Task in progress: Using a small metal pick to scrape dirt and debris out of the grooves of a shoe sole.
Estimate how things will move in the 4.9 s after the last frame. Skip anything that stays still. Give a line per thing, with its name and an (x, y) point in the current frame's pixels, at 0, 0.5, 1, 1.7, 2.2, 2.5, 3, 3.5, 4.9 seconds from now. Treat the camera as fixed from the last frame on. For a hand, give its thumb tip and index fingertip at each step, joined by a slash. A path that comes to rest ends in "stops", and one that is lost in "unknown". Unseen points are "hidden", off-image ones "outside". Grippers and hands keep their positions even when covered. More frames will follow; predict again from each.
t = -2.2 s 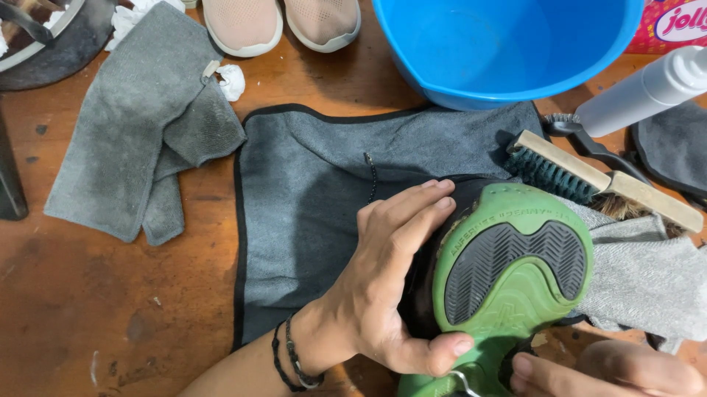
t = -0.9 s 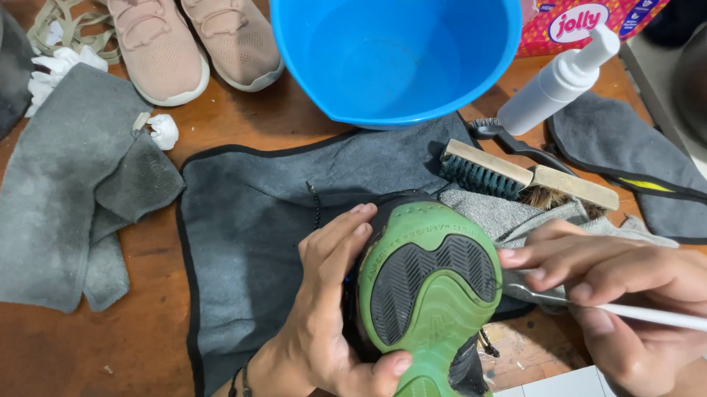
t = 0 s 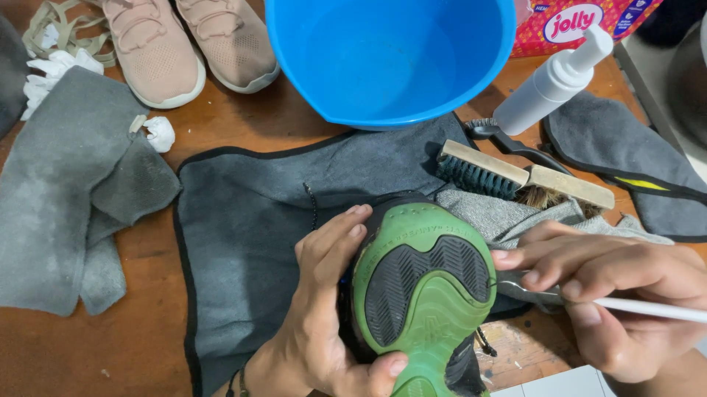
metal pick with white handle: (610, 304) (613, 306) (618, 301) (612, 312) (612, 314) (611, 313) (612, 314) stops
right hand: (584, 299)/(578, 301) (584, 300)/(586, 299) (584, 301)/(585, 294) (534, 313)/(583, 315) (531, 312)/(576, 314) (528, 309)/(578, 313) (530, 310)/(578, 311) (534, 310)/(575, 313) (537, 312)/(574, 315)

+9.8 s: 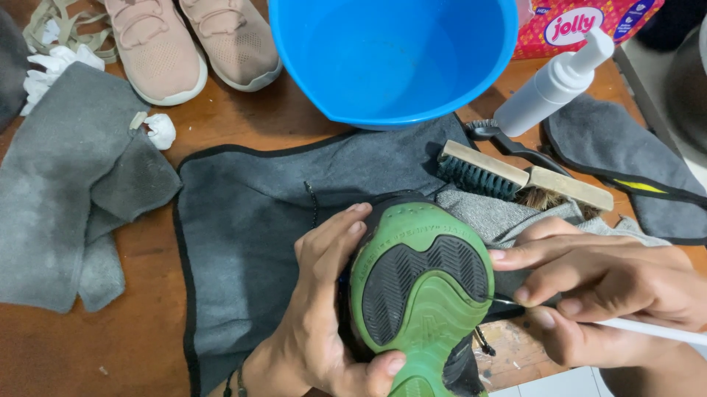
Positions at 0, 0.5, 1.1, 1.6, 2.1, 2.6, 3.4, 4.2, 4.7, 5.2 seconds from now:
black sneaker with green sole: (420, 305) (420, 305) (420, 306) (418, 313) (411, 318) (409, 316) (407, 317) (409, 318) (406, 318) (422, 306)
metal pick with white handle: (610, 322) (610, 322) (613, 312) (512, 381) (440, 367) (421, 373) (420, 391) (428, 367) (514, 342) (582, 289)
right hand: (540, 319)/(579, 315) (542, 317)/(577, 318) (542, 308)/(585, 308) (492, 372)/(510, 381) (489, 344)/(471, 362) (456, 367)/(448, 378) (484, 391)/(447, 371) (471, 382)/(451, 373) (528, 353)/(533, 336) (518, 286)/(517, 274)

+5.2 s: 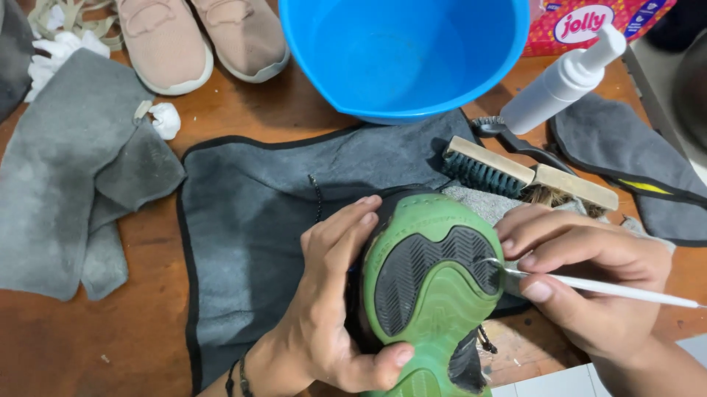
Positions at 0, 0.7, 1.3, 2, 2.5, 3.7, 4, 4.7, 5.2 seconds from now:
metal pick with white handle: (591, 286) (609, 313) (606, 315) (604, 316) (603, 316) (602, 311) (602, 309) (606, 298) (604, 307)
right hand: (526, 282)/(525, 271) (544, 296)/(562, 307) (532, 296)/(524, 287) (509, 305)/(514, 293) (506, 308)/(514, 298) (511, 303)/(518, 293) (512, 301)/(519, 292) (522, 296)/(520, 291) (518, 296)/(518, 284)

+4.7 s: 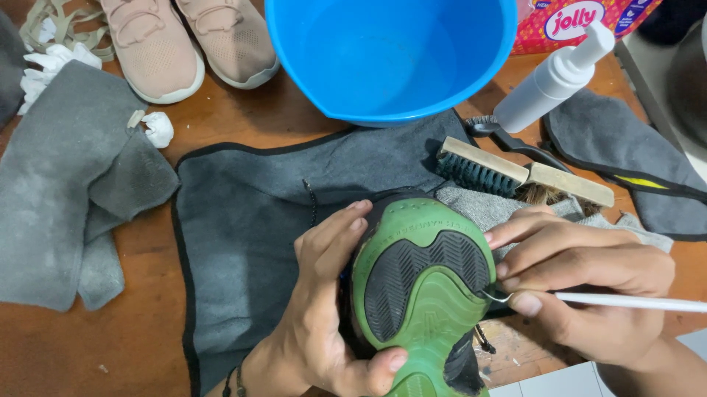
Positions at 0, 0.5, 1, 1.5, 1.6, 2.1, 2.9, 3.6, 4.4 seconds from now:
metal pick with white handle: (599, 299) (597, 308) (591, 332) (592, 328) (593, 328) (599, 318) (596, 293) (596, 305) (598, 304)
right hand: (515, 299)/(513, 293) (511, 298)/(512, 286) (502, 311)/(501, 297) (502, 304)/(500, 288) (503, 304)/(502, 287) (506, 308)/(506, 292) (502, 300)/(497, 288) (506, 300)/(503, 289) (511, 292)/(510, 287)

